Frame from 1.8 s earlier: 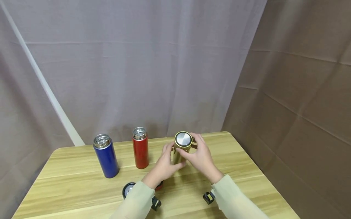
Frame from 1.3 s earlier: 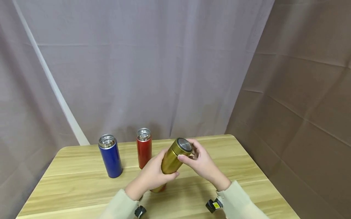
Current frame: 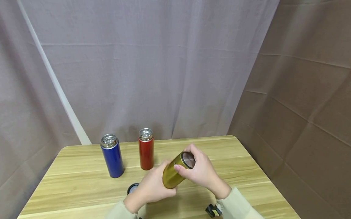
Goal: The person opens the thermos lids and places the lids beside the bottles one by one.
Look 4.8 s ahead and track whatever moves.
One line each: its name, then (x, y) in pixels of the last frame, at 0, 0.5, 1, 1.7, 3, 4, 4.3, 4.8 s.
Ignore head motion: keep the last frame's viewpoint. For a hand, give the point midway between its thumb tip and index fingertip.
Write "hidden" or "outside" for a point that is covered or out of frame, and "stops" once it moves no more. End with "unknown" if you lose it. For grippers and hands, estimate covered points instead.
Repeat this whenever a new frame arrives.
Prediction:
gold thermos bottle: (166, 182) (162, 178) (149, 173) (150, 172) (147, 169) (146, 169) stops
gold thermos lid: (185, 162) (182, 157) (182, 162) (182, 162) (178, 163) (177, 165) stops
left hand: (184, 177) (176, 171) (169, 168) (169, 168) (164, 167) stops
right hand: (184, 161) (183, 153) (185, 156) (184, 158) (182, 159) stops

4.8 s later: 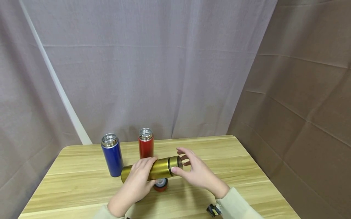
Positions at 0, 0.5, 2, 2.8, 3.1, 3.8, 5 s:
gold thermos bottle: (145, 171) (146, 170) (144, 171) (145, 170) (145, 170) (144, 171) (170, 148)
gold thermos lid: (175, 165) (177, 165) (175, 166) (176, 168) (178, 171) (181, 170) (185, 174)
left hand: (164, 169) (163, 168) (162, 169) (163, 169) (164, 170) (161, 169) (178, 145)
right hand: (180, 158) (181, 157) (179, 160) (179, 161) (178, 169) (183, 168) (189, 172)

